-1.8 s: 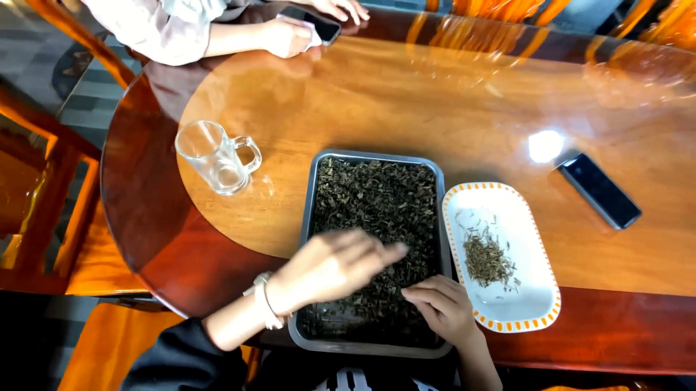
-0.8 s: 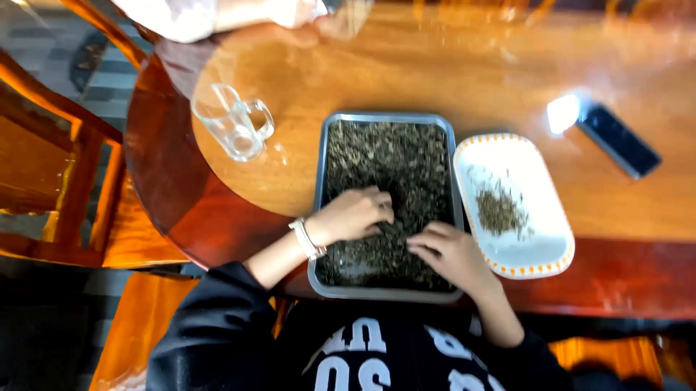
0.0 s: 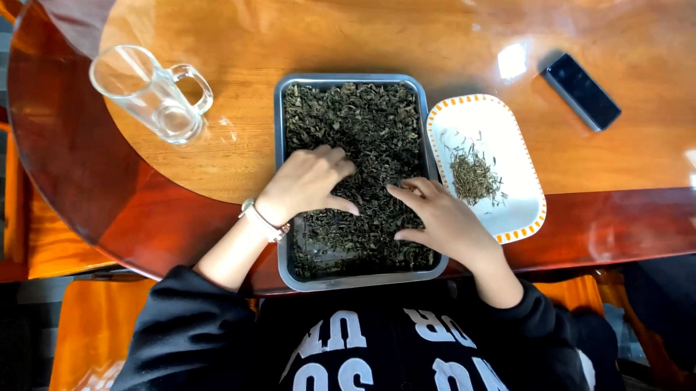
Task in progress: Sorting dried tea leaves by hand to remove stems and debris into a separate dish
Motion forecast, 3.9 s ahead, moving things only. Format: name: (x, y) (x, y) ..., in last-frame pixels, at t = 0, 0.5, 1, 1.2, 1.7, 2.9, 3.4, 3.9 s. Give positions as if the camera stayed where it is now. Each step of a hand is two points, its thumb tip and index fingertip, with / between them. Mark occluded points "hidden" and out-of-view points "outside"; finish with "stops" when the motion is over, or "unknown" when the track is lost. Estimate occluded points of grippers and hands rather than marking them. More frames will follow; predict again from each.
left hand: (356, 215)/(348, 175) (344, 227)/(360, 186) (349, 228)/(365, 186) (351, 226)/(364, 187) (355, 223)/(358, 191) (345, 212)/(361, 210) (321, 170)/(336, 176) (346, 198)/(351, 195)
right hand: (398, 237)/(388, 187) (378, 227)/(361, 195) (378, 215)/(368, 194) (378, 212)/(363, 192) (376, 213)/(359, 184) (394, 221)/(379, 202) (389, 188)/(385, 174) (378, 180)/(377, 170)

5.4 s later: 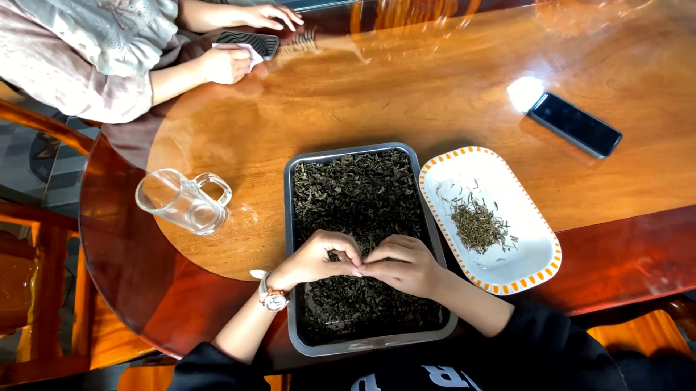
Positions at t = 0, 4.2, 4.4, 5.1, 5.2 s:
white dish with orange-patterned rim: (489, 220) (550, 235) (533, 228) (519, 220) (520, 217)
right hand: (363, 265)/(359, 273) (592, 236)/(585, 230) (579, 233)/(572, 229) (577, 227)/(570, 225) (583, 228)/(578, 225)

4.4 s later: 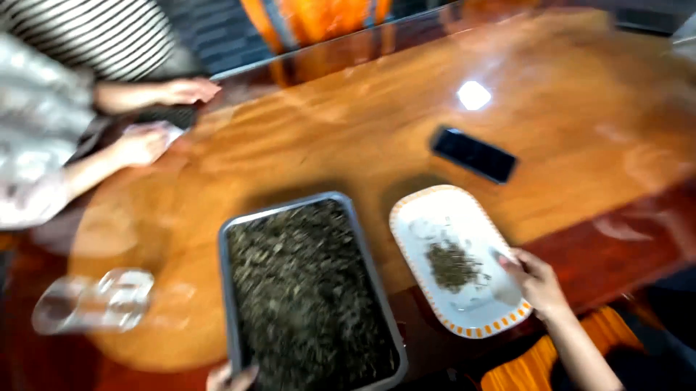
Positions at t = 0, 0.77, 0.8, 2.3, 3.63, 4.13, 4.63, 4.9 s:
white dish with orange-patterned rim: (461, 261) (449, 255) (448, 252) (436, 263) (408, 263) stops
left hand: (259, 366)/(251, 373) (265, 389)/outside (260, 390)/outside (295, 377)/(283, 331) (305, 360)/(302, 359) (311, 355)/(308, 357) (306, 383)/(306, 368) (294, 363)/(291, 357)
right hand: (503, 259)/(498, 254) (497, 257)/(495, 252) (501, 257)/(501, 251) (469, 263)/(471, 245) (351, 363)/(335, 349) unknown

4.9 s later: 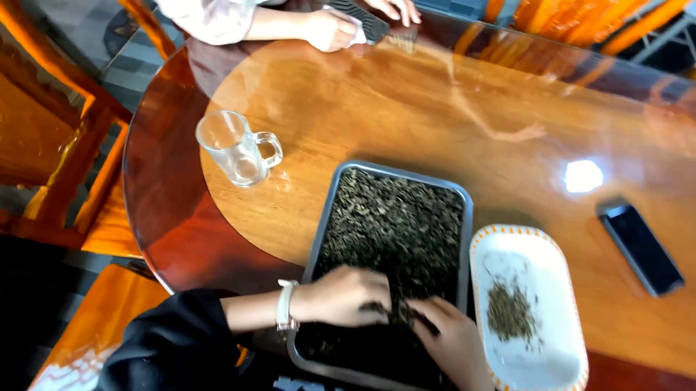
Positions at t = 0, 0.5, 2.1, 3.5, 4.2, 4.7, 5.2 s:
left hand: (385, 315)/(387, 310) (386, 303)/(383, 306) (345, 330)/(359, 327) (355, 300)/(349, 298) (368, 305)/(386, 287) (376, 278)/(383, 264) (373, 292)/(367, 287)
right hand: (416, 319)/(407, 301) (405, 306)/(399, 301) (411, 289)/(400, 272) (409, 302)/(404, 294) (393, 323)/(394, 290) (399, 280)/(403, 266) (397, 271)/(398, 272)

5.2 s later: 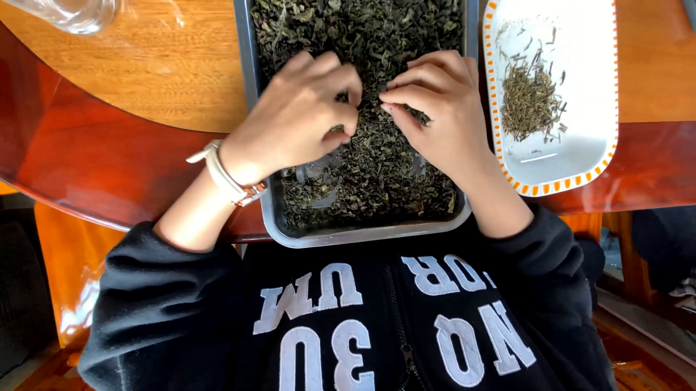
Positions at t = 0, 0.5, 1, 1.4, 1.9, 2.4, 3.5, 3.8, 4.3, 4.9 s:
left hand: (355, 138)/(344, 134) (347, 122)/(341, 124) (328, 106)/(334, 110) (330, 111)/(336, 115) (330, 128)/(336, 130) (348, 168)/(355, 157) (340, 152)/(349, 150) (328, 154)/(335, 152) (327, 131)/(328, 124) (330, 127)/(330, 130)
right hand: (381, 99)/(383, 100) (374, 108)/(375, 105) (364, 134)/(366, 131) (356, 139)/(355, 144) (368, 128)/(368, 128) (373, 137)/(375, 124) (392, 132)/(377, 140) (396, 146)/(384, 158) (355, 139)/(363, 142) (372, 129)/(375, 127)

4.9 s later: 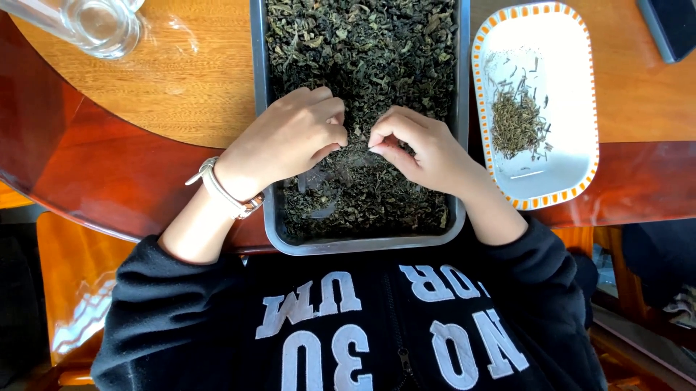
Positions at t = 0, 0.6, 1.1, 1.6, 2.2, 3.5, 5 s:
small dried tea stem piece: hidden hidden hidden (381, 182) (382, 185) (391, 194) (393, 188)
left hand: (334, 144)/(334, 146) (343, 149)/(345, 148) (341, 150)/(340, 153) (377, 182)/(382, 179) (379, 183)/(378, 180) (390, 200)/(394, 190) (382, 189)/(390, 191)
right hand: (373, 145)/(376, 144) (390, 130)/(374, 113) (481, 110)/(476, 99) (406, 180)/(403, 187) (401, 182)/(399, 188) (393, 189)/(396, 190) (400, 182)/(402, 193)

